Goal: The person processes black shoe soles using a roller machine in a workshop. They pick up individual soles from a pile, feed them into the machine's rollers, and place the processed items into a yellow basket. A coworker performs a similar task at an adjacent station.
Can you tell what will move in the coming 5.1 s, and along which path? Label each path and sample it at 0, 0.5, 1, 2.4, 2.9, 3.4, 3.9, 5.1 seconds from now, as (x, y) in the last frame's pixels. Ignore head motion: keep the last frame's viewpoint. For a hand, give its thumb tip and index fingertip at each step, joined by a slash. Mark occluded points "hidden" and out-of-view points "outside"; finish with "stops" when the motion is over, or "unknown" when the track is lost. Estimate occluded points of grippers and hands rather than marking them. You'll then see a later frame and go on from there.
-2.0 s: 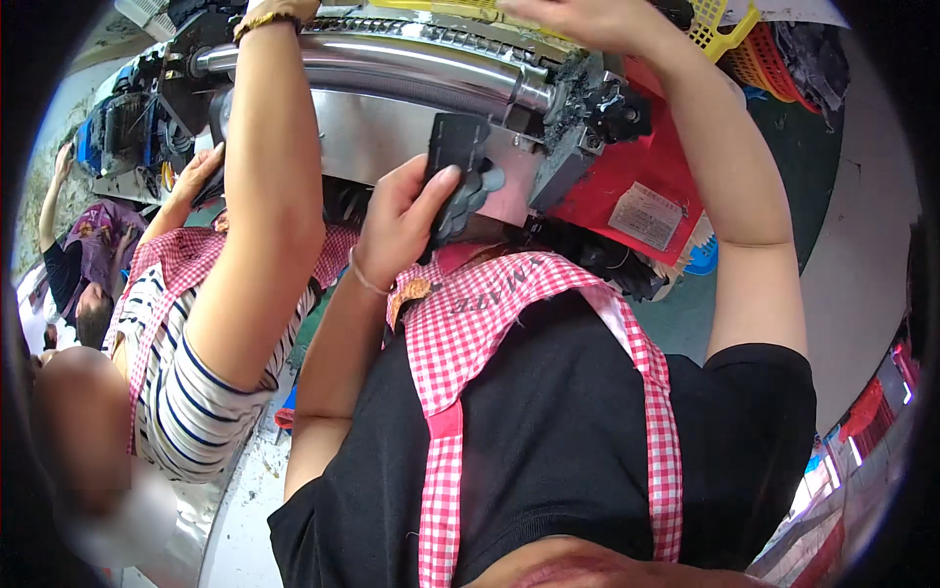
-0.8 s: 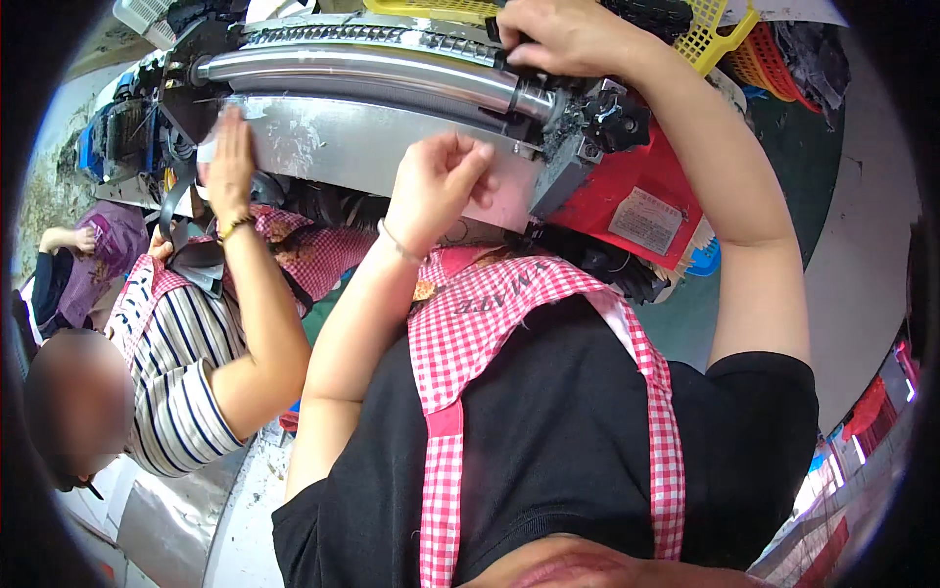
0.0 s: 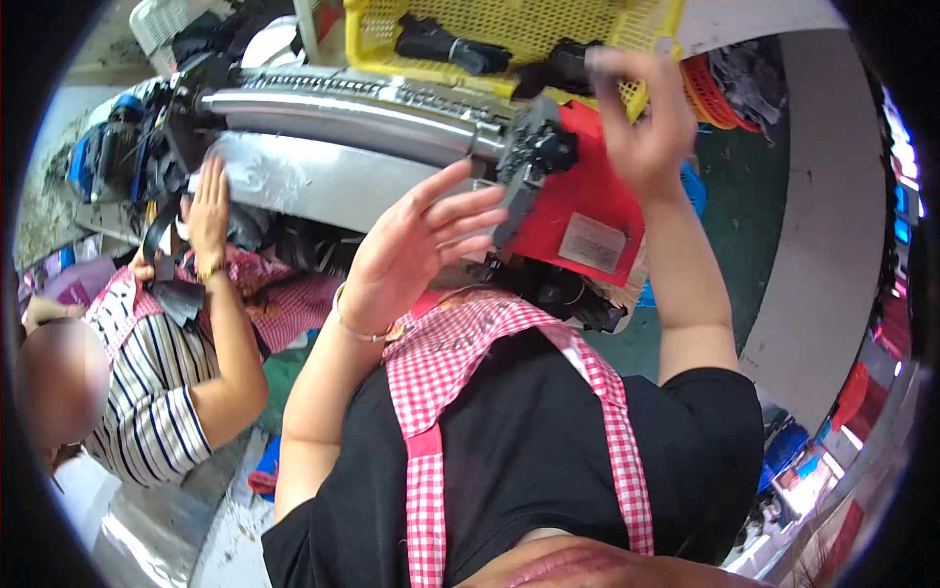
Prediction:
stack of black scalloped sole pieces: (570, 68) (605, 72) hidden hidden hidden hidden hidden hidden
bundle of black sole pieces: hidden hidden hidden (470, 368) (412, 328) (460, 289) (467, 261) (460, 277)
left hand: (407, 193)/(472, 170) (370, 267)/(406, 228) (395, 299)/(470, 223) (469, 358)/(484, 328) (378, 301)/(421, 300) (441, 280)/(463, 269) (472, 279)/(453, 266) (418, 257)/(431, 249)
right hand: (595, 84)/(598, 65) (644, 48)/(651, 33) (428, 425)/(440, 348) (497, 362)/(506, 335) (473, 419)/(475, 409) (468, 310)/(481, 275) (466, 257)/(471, 234) (487, 318)/(487, 311)

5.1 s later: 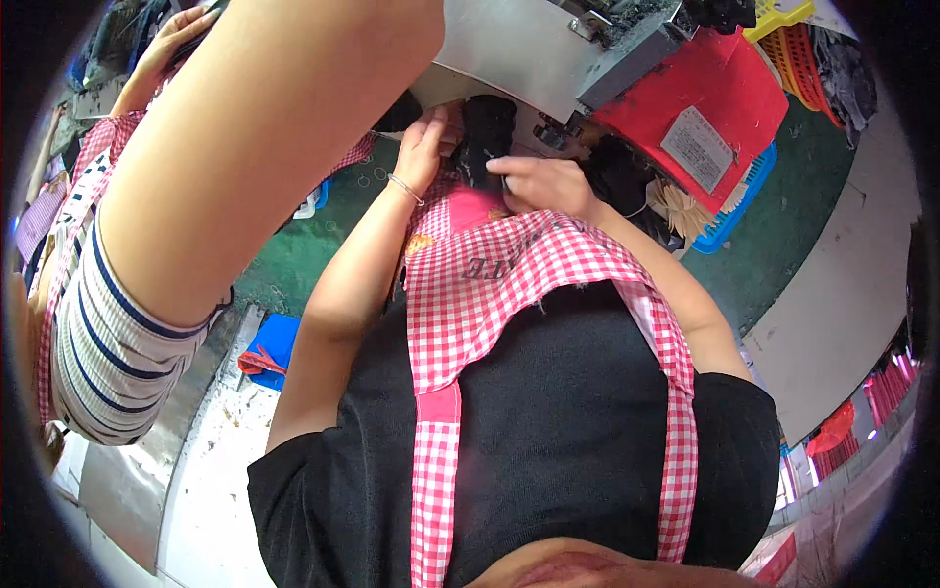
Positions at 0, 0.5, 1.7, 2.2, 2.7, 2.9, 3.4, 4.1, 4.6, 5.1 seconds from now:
bundle of black sole pieces: (483, 140) (489, 136) (573, 28) (534, 106) (560, 102) (552, 105) (558, 90) (547, 85) (534, 102) (543, 103)
black scalloped sole piece: hidden hidden hidden (546, 42) outside outside hidden hidden hidden hidden
black scalloped sole piece: hidden hidden hidden hidden hidden hidden (567, 39) outside hidden hidden
black scalloped sole piece: hidden hidden hidden hidden hidden hidden hidden (554, 32) outside hidden
left hand: (440, 110)/(458, 107) (486, 139)/(473, 102) (539, 27)/(538, 22) (522, 90)/(521, 98) (548, 78)/(542, 49) (541, 85)/(533, 57) (552, 54)/(515, 74) (541, 53)/(507, 74) (524, 80)/(519, 86) (549, 59)/(539, 68)
right hand: (504, 190)/(506, 181) (496, 197)/(499, 184) outside outside outside outside outside outside outside outside

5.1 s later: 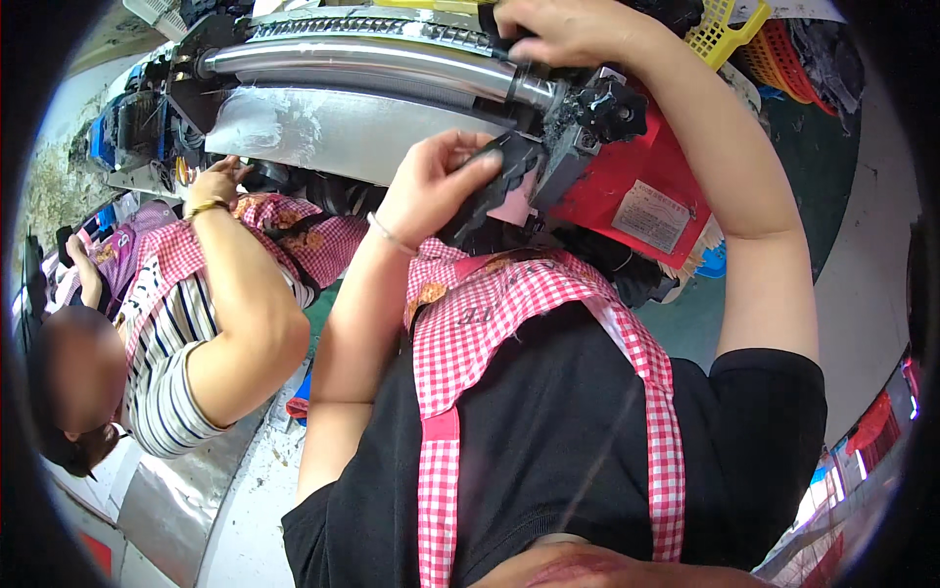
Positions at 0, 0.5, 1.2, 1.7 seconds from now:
bundle of black sole pieces: (492, 184) (494, 155) (498, 163) (505, 122)
left hand: (489, 148)/(487, 151) (496, 128)/(493, 144) (499, 144)/(495, 160) (484, 112)/(488, 140)

